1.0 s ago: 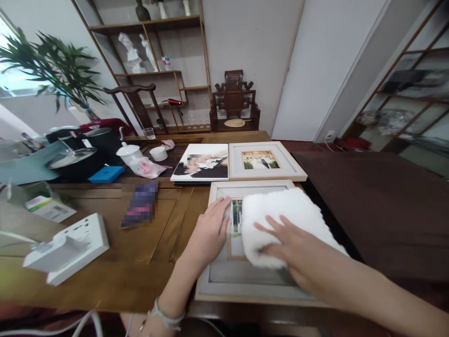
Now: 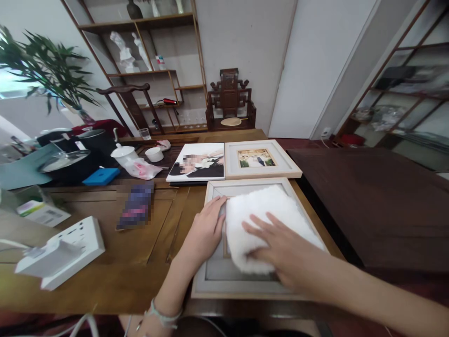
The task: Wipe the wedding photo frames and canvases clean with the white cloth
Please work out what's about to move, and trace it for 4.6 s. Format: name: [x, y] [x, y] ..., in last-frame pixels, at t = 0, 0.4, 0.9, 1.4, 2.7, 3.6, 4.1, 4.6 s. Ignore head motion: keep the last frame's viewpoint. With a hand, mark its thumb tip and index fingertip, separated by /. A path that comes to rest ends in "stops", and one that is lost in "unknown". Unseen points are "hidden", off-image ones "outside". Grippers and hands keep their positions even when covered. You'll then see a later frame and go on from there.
white fluffy cloth: [270, 225] [277, 267] [262, 193] [280, 272] [311, 185] [316, 221] [318, 244] [310, 250]
wooden frame with garden wedding photo: [256, 229] [256, 229] [256, 229] [256, 229] [256, 229] [256, 229] [253, 179] [250, 139]
left hand: [222, 214]/[227, 199] [222, 215]/[227, 199] [223, 215]/[227, 198] [223, 215]/[227, 199] [225, 216]/[227, 200] [219, 219]/[212, 206] unknown
right hand: [270, 264]/[246, 255] [270, 307]/[258, 305] [272, 219]/[241, 212] [289, 330]/outside [329, 193]/[298, 195] unknown

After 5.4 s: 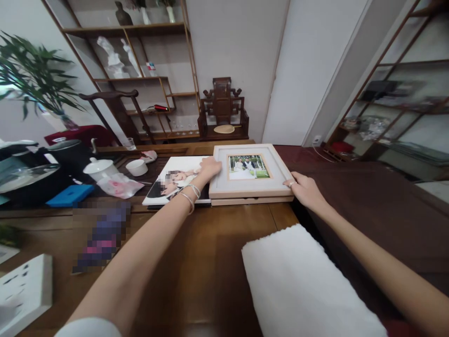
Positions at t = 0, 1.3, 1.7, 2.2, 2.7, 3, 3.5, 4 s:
white fluffy cloth: [305, 286] [293, 286] [296, 284] [292, 281] [293, 278] [270, 268] [260, 269] [258, 271]
right hand: [283, 179]/[284, 182] [315, 331]/[298, 313] outside outside/[297, 327] [326, 274]/[316, 253] [289, 270]/[290, 251] unknown

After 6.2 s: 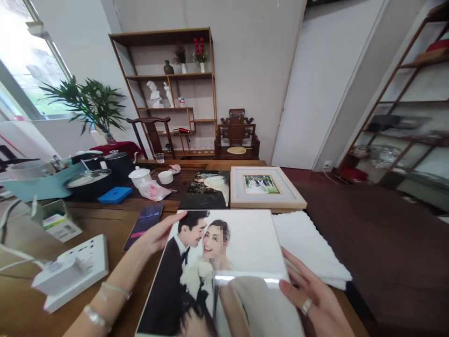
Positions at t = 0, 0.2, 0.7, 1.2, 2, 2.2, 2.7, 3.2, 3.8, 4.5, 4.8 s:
white fluffy cloth: [310, 245] [310, 245] [301, 247] [343, 246] [314, 254] [313, 255] [310, 252] [289, 242] [294, 259] [270, 227] [293, 303]
white close-up wedding portrait canvas: [221, 271] [228, 260] [214, 262] [238, 276] [251, 266] [254, 261] stops
left hand: [194, 219]/[195, 223] [198, 230]/[198, 225] [186, 234]/[189, 229] [208, 236]/[206, 231] [227, 251]/[212, 227] [223, 257]/[219, 233] [223, 258]/[222, 237] [220, 259]/[222, 236] [219, 254]/[223, 236] stops
right hand: [286, 277]/[276, 249] [283, 261]/[275, 239] [305, 273]/[281, 248] [359, 264]/[356, 239] [316, 280]/[298, 268] [316, 281]/[297, 273] [315, 278]/[296, 270] [304, 263]/[288, 265] [302, 292]/[280, 283] [281, 254]/[261, 247] outside/[264, 312]

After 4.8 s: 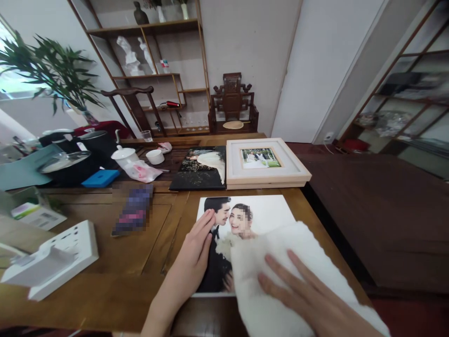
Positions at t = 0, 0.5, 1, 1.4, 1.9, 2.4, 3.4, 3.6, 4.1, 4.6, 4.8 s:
white fluffy cloth: [295, 281] [263, 200] [284, 290] [264, 202] [284, 291] [264, 203] [266, 244] [282, 308] [271, 194] [257, 196] [297, 210]
left hand: [210, 235]/[218, 216] [211, 234]/[219, 216] [214, 234]/[222, 215] [213, 234]/[221, 216] [215, 233]/[224, 215] [215, 230]/[225, 215] [215, 230]/[225, 215] [218, 232]/[225, 216] [227, 242]/[227, 217] stops
right hand: [290, 313]/[262, 289] [271, 221]/[249, 216] [292, 333]/outside [267, 225]/[249, 219] [279, 336]/outside [262, 229]/[244, 221] [245, 276]/[231, 267] [247, 334]/[227, 318] [284, 224]/[274, 223] [256, 218]/[242, 216] [306, 222]/[285, 218]

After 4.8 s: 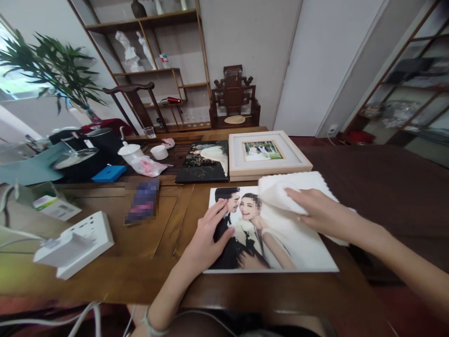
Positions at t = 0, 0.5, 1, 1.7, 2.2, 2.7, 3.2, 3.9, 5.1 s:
white fluffy cloth: [298, 198] [288, 194] [317, 269] [296, 214] [294, 225] [289, 208] [293, 227] [294, 269] [273, 201]
right hand: [306, 209]/[287, 206] [300, 213]/[281, 216] [323, 302]/[315, 316] [299, 239]/[276, 235] [311, 253]/[281, 244] [293, 230]/[272, 225] [305, 251]/[281, 247] [313, 310]/[281, 314] [272, 225]/[253, 220]

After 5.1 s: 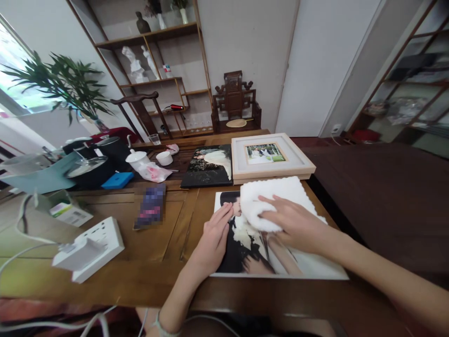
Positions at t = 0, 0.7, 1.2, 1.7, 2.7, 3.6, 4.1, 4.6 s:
white fluffy cloth: [277, 203] [284, 280] [266, 199] [290, 281] [302, 284] [248, 193] [326, 195] [295, 200]
right hand: [277, 227]/[257, 222] [259, 322]/[245, 291] [261, 221]/[239, 209] [266, 317]/[263, 319] [309, 319]/[290, 328] [243, 210]/[232, 211] [332, 205]/[318, 203] [297, 224]/[279, 218]

